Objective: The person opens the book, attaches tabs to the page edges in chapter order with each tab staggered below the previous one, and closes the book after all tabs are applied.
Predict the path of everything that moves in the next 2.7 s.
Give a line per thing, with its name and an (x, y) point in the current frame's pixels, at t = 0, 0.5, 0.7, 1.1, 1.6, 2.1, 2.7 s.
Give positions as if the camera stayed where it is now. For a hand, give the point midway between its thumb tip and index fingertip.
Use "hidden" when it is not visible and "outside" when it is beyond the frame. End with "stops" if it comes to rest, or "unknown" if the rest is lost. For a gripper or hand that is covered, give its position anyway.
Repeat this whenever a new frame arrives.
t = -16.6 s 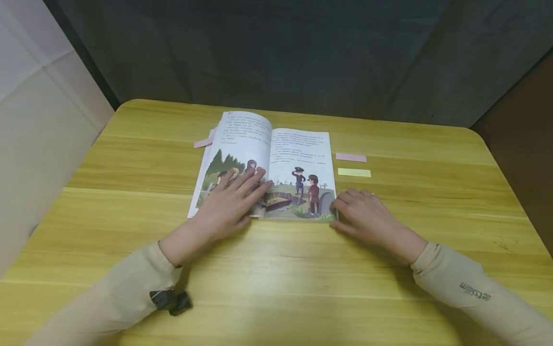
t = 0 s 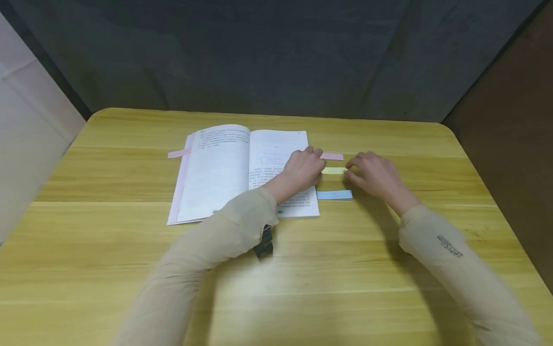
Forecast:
right hand: (334, 172) (329, 170) (329, 171) (329, 174) (331, 173) (334, 171) (324, 178)

